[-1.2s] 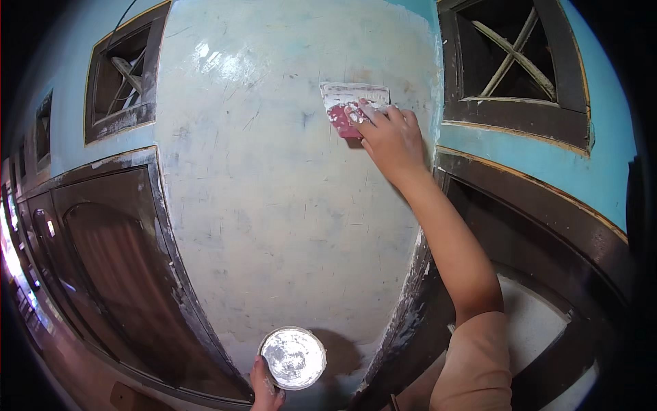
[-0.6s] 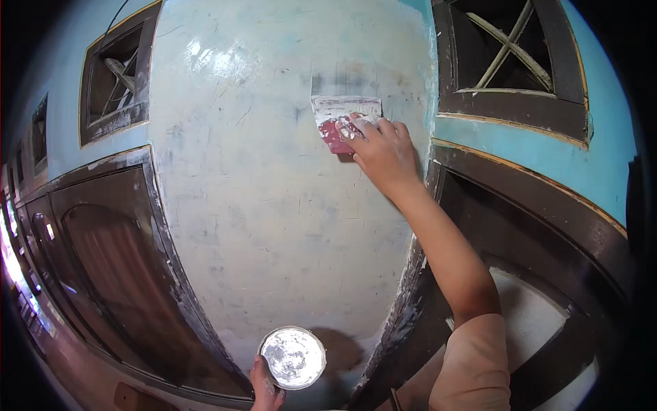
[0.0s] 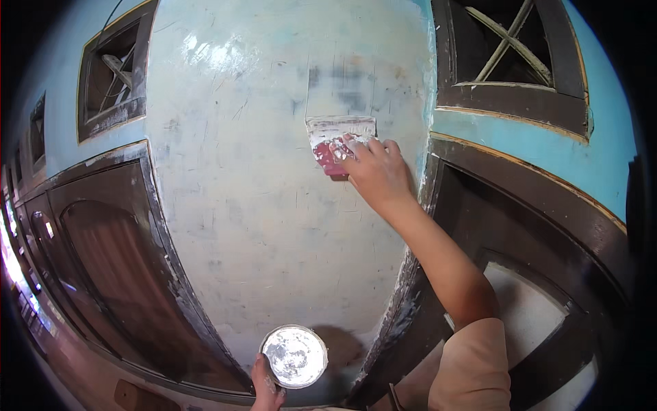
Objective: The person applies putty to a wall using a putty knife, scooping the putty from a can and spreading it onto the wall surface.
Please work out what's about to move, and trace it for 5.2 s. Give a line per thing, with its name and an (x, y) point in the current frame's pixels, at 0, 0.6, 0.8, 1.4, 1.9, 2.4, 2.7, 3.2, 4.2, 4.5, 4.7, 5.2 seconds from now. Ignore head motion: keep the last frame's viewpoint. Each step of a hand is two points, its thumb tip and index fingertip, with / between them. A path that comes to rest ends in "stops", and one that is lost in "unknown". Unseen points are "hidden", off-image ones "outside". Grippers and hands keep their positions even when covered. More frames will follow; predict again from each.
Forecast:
red putty knife: (340, 143) (335, 184) (332, 198) (332, 235) (329, 268) (324, 296) (323, 308) (323, 319) (363, 302) (362, 302) (354, 309) (339, 313)
round can of white putty: (295, 357) (297, 360) (300, 361) (299, 364) (299, 364) (300, 366) (300, 368) (302, 369) (300, 352) (302, 347) (303, 345) (305, 339)
left hand: (258, 355)/(274, 349) (261, 357)/(277, 351) (264, 357)/(279, 353) (261, 359)/(278, 354) (263, 360)/(279, 354) (264, 361)/(280, 356) (264, 363)/(279, 359) (265, 365)/(281, 359) (263, 347)/(279, 342) (263, 342)/(280, 336) (264, 339)/(280, 334) (266, 334)/(282, 329)
right hand: (357, 166)/(348, 162) (347, 209)/(338, 199) (345, 224)/(334, 210) (341, 259)/(331, 245) (339, 289)/(330, 277) (337, 314)/(326, 306) (334, 325)/(330, 320) (332, 338)/(326, 330) (373, 312)/(371, 302) (371, 313)/(370, 305) (364, 319)/(363, 313) (355, 323)/(353, 313)

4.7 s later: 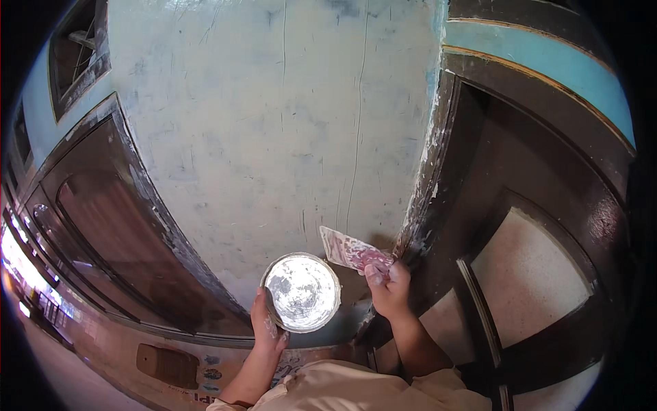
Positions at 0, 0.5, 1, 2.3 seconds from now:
red putty knife: (355, 253) (338, 258) (352, 247) (338, 257)
round can of white putty: (302, 293) (304, 286) (307, 287) (291, 279)
left hand: (260, 288)/(277, 281) (262, 282)/(280, 276) (267, 282)/(284, 277) (251, 278)/(270, 267)
right hand: (367, 266)/(366, 258) (356, 270)/(354, 258) (365, 262)/(362, 253) (357, 268)/(350, 253)

